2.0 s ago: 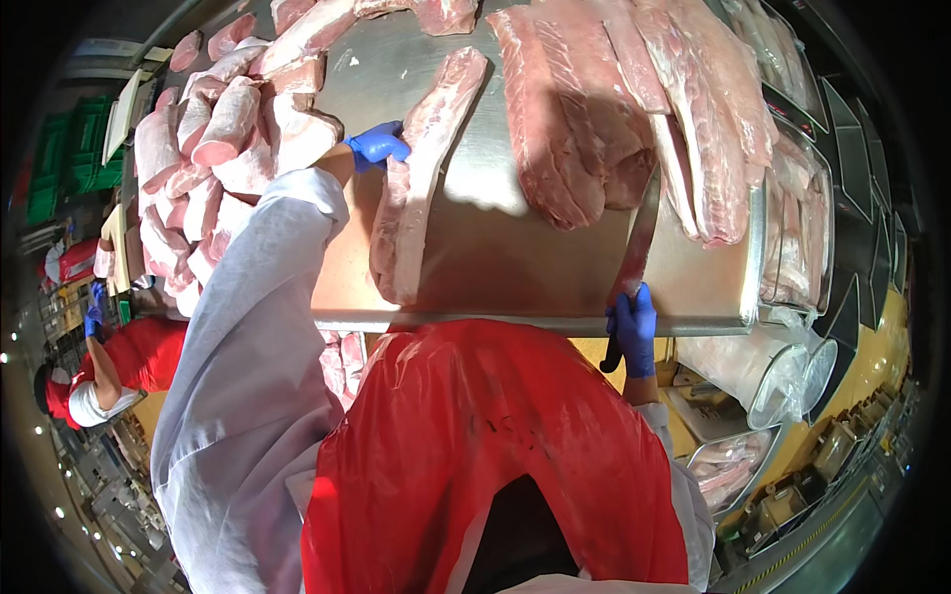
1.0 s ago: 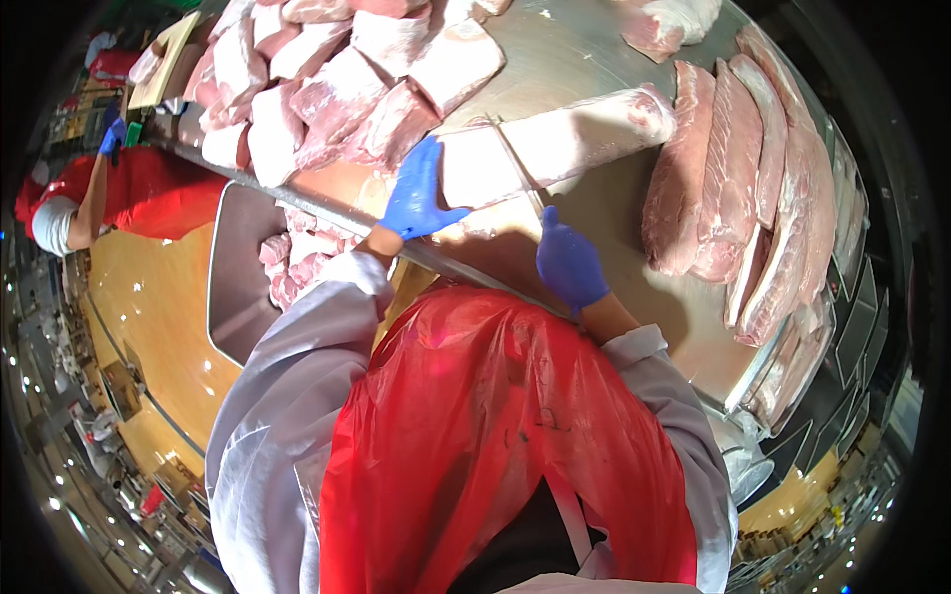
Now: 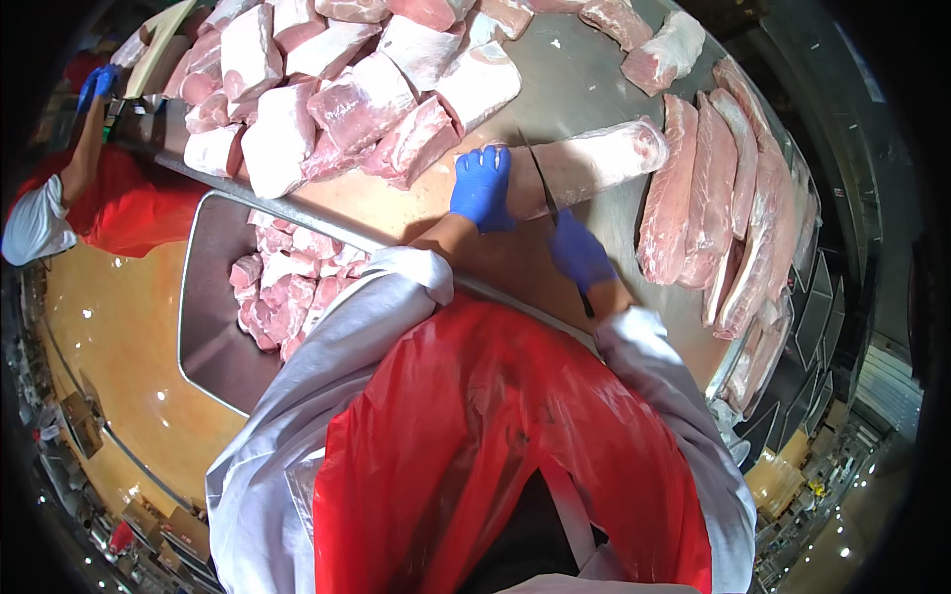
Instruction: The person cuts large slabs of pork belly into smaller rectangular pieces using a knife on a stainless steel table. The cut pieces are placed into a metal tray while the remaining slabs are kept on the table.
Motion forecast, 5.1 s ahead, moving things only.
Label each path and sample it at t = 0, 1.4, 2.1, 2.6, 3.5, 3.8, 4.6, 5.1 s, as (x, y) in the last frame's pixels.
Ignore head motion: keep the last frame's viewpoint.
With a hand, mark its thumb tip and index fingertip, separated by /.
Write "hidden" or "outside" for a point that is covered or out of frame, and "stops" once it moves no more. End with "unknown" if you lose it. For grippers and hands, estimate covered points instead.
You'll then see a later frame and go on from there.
long butcher knife: (550, 200) (533, 187) (569, 229) (637, 262) (623, 180) (603, 153) (593, 166) (579, 168)
long pork slab: (572, 169) (579, 170) (599, 165) (599, 165) (609, 156) (614, 156) (630, 144) (630, 138)
rectangular pork piece: hidden (508, 195) (456, 177) (441, 72) hidden hidden hidden hidden
rectangular pork piece: hidden hidden hidden hidden hidden hidden (569, 155) (524, 116)
left hand: (510, 217)/(504, 150) (511, 224)/(507, 158) (470, 194)/(430, 137) (380, 85)/(411, 63) (575, 199)/(575, 146) (565, 201)/(566, 145) (563, 183)/(554, 126) (531, 126)/(516, 107)
right hand: (558, 214)/(558, 219) (550, 230)/(550, 225) (573, 269)/(574, 263) (628, 284)/(628, 275) (645, 224)/(642, 217) (620, 183)/(618, 181) (601, 187)/(600, 183) (596, 208)/(596, 204)

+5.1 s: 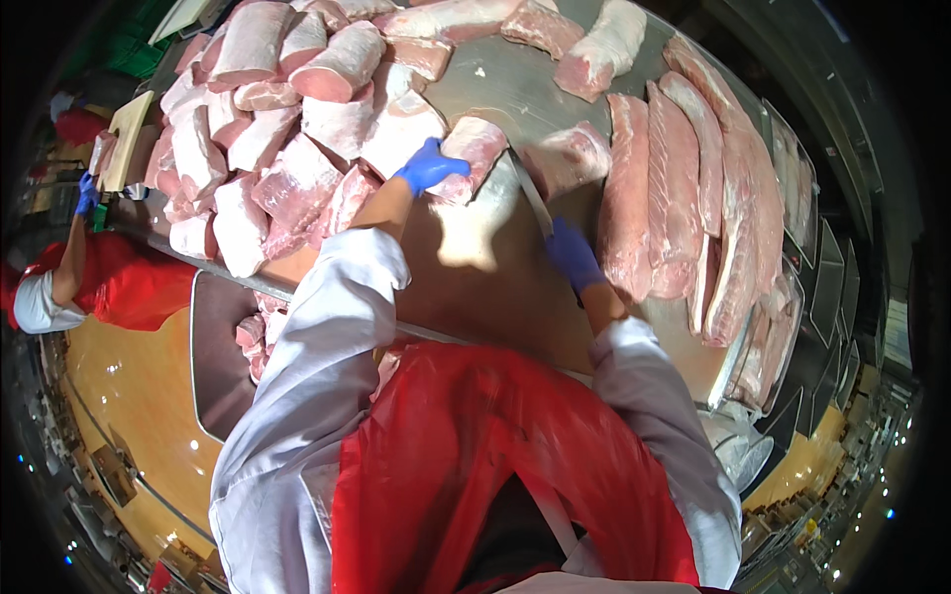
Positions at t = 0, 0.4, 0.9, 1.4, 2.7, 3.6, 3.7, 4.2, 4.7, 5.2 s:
long butcher knife: (535, 200) (592, 246) (658, 269) (671, 325) (641, 336) (704, 386) (708, 375) (707, 378) (708, 367) (664, 312)
long pork slab: (568, 159) (568, 159) (568, 159) (548, 162) (184, 45) hidden hidden hidden hidden hidden
long pork slab: (626, 193) (626, 193) (626, 193) (626, 193) (626, 193) (628, 208) (627, 206) (586, 154) (575, 232) (572, 240)
rectangular pork piece: (467, 159) (328, 85) hidden hidden hidden hidden hidden hidden hidden hidden
left hand: (472, 170)/(460, 150) (274, 114)/(312, 84) (528, 141)/(500, 85) (548, 192)/(530, 161) (226, 42)/(233, 40) (627, 248)/(626, 238) (625, 248)/(623, 239) (550, 178)/(533, 147) (516, 286)/(513, 269) (512, 279)/(509, 217)
right hand: (556, 239)/(558, 235) (586, 277)/(588, 279) (636, 298)/(637, 293) (650, 348)/(652, 342) (615, 362)/(616, 360) (680, 401)/(679, 400) (684, 392)/(683, 391) (684, 401)/(683, 401) (686, 389)/(685, 390) (651, 341)/(654, 333)

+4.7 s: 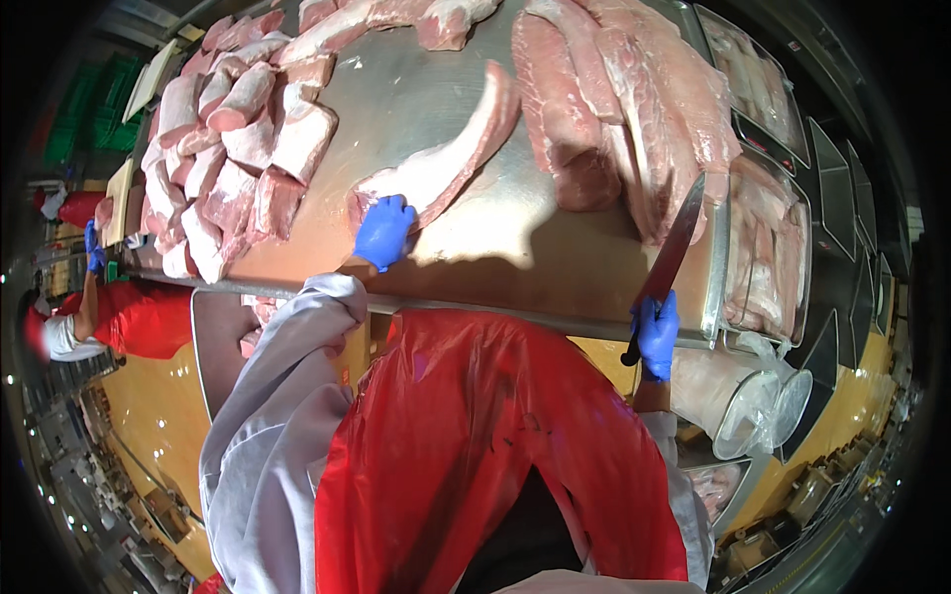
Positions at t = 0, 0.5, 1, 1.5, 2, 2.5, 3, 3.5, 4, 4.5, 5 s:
long butcher knife: (669, 264) (580, 210) (432, 199) (427, 187) (436, 188) (438, 217) (422, 191) (525, 147) (444, 167) (455, 178) (446, 169)
long pork slab: (450, 160) (450, 169) (441, 170) (443, 166) (443, 143) (443, 143) (443, 143) (443, 143) (439, 149) (454, 147) (466, 128)
rectangular pork piece: hidden hidden hidden hidden (394, 195) (364, 207) (173, 116) hidden hidden hidden hidden
left hand: (417, 231)/(410, 216) (413, 226)/(391, 171) (409, 224)/(383, 182) (412, 225)/(395, 189) (396, 209)/(376, 179) (366, 215)/(356, 187) (171, 131)/(149, 123) (409, 154)/(390, 113) (414, 194)/(393, 156) (416, 196)/(391, 163) (407, 195)/(389, 158)
right hand: (648, 297)/(647, 300) (574, 246)/(579, 239) (461, 234)/(466, 227) (445, 219)/(457, 214) (454, 219)/(459, 212) (444, 237)/(448, 227) (442, 230)/(444, 224) (525, 179)/(533, 173) (472, 191)/(475, 191) (473, 201)/(481, 201) (454, 192)/(461, 184)

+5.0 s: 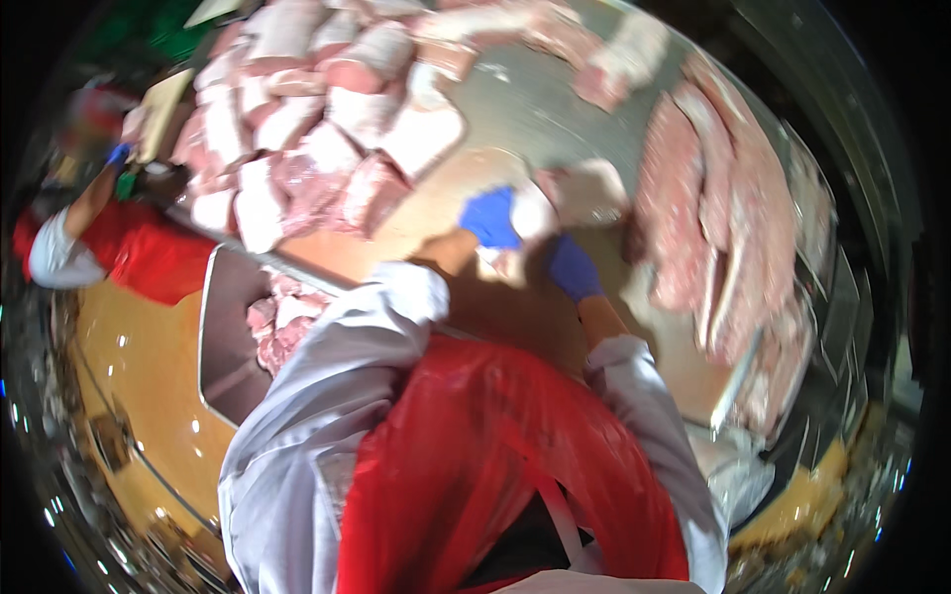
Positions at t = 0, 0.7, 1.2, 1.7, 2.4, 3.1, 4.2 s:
long butcher knife: (550, 223) (623, 265) (694, 346) (665, 341) (680, 407) (682, 421) (670, 377)
long pork slab: (584, 193) (584, 193) (601, 194) (379, 73) hidden hidden hidden
long pork slab: (669, 193) (669, 193) (669, 193) (669, 193) (685, 183) (585, 144) (569, 151)
rectangular pork piece: (520, 217) (202, 24) hidden hidden hidden hidden hidden
left hand: (520, 243)/(507, 194) (210, 9)/(217, 9) (582, 213)/(588, 167) (377, 75)/(383, 65) (677, 241)/(660, 195) (527, 150)/(534, 153) (530, 196)/(551, 168)
right hand: (552, 249)/(557, 242) (610, 307)/(613, 303) (666, 371)/(667, 369) (642, 366)/(646, 358) (652, 426)/(654, 424) (654, 448)/(652, 449) (649, 395)/(648, 396)

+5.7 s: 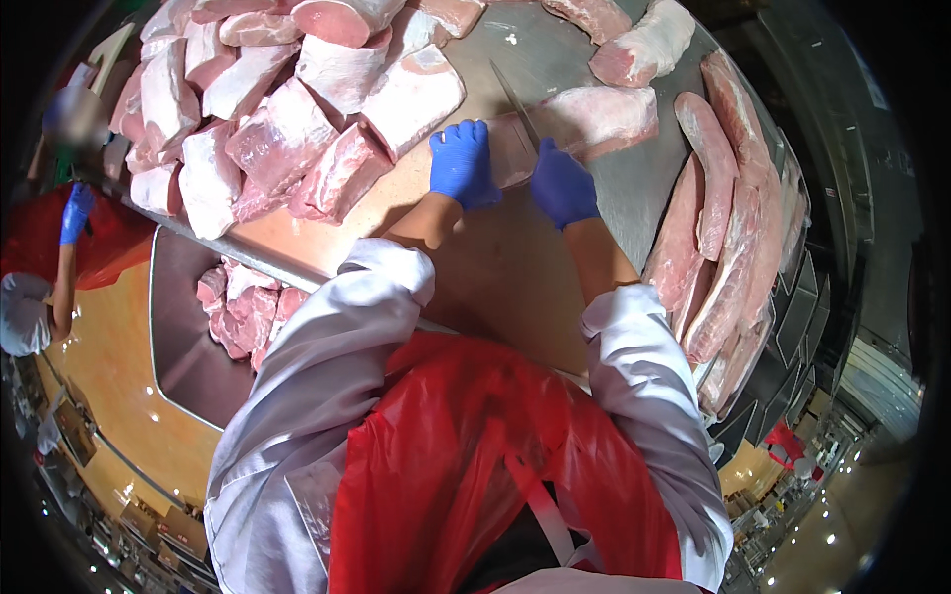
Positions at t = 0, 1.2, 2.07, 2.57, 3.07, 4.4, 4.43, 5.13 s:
long butcher knife: (523, 119) (571, 191) (632, 267) (550, 195) (549, 208) (581, 247) (590, 256) (640, 341)
long pork slab: (562, 131) (594, 125) (572, 150) (546, 185) (548, 183) (570, 170) stops
rectangular pork piece: hidden hidden hidden hidden (502, 193) outside outside hidden
left hand: (493, 188)/(481, 133) outside (543, 179)/(535, 118) (509, 220)/(490, 162) (506, 218)/(487, 167) outside outside (564, 185)/(556, 139)
right hand: (540, 161)/(547, 158) (573, 238)/(577, 227) (615, 314)/(617, 313) (568, 245)/(568, 231) (561, 240)/(563, 233) (581, 305)/(583, 303) (588, 308)/(588, 308) (615, 365)/(615, 364)

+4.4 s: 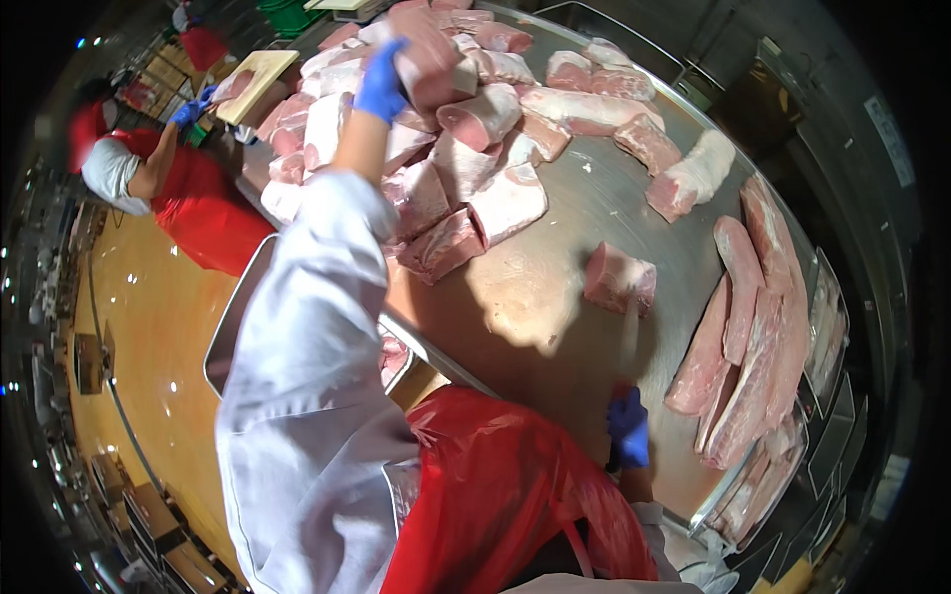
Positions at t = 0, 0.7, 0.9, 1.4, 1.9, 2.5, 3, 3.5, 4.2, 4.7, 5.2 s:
long butcher knife: (627, 353) (663, 436) (654, 434) (648, 399) (649, 433) (671, 475) (677, 431) (588, 303) (571, 260) (580, 296) (576, 306)
long pork slab: (620, 279) (616, 279) (574, 280) (471, 201) hidden hidden hidden hidden hidden hidden hidden
short fat-covered pork slab: (691, 175) (691, 175) (691, 175) (691, 175) (691, 175) (697, 175) (663, 222) (606, 285) (613, 276) (623, 267) (623, 267)
rectangular pork piece: hidden hidden hidden hidden hidden hidden hidden hidden (557, 290) (550, 288) (535, 287)
left hand: (402, 40)/(411, 42) (614, 293)/(613, 255) (581, 285)/(565, 251) (453, 196)/(474, 191) (531, 90)/(518, 81) (690, 199)/(678, 161) (627, 259)/(637, 219) (527, 326)/(522, 271) (557, 319)/(544, 272) (552, 306)/(536, 267) (529, 285)/(520, 262)
right hand: (619, 399)/(620, 401) (636, 456)/(637, 455) (630, 450)/(632, 448) (623, 430)/(623, 430) (623, 458)/(622, 460) (641, 494)/(641, 494) (651, 459)/(650, 458) (599, 348)/(602, 341) (585, 302)/(587, 302) (582, 319)/(585, 313) (578, 332)/(580, 317)

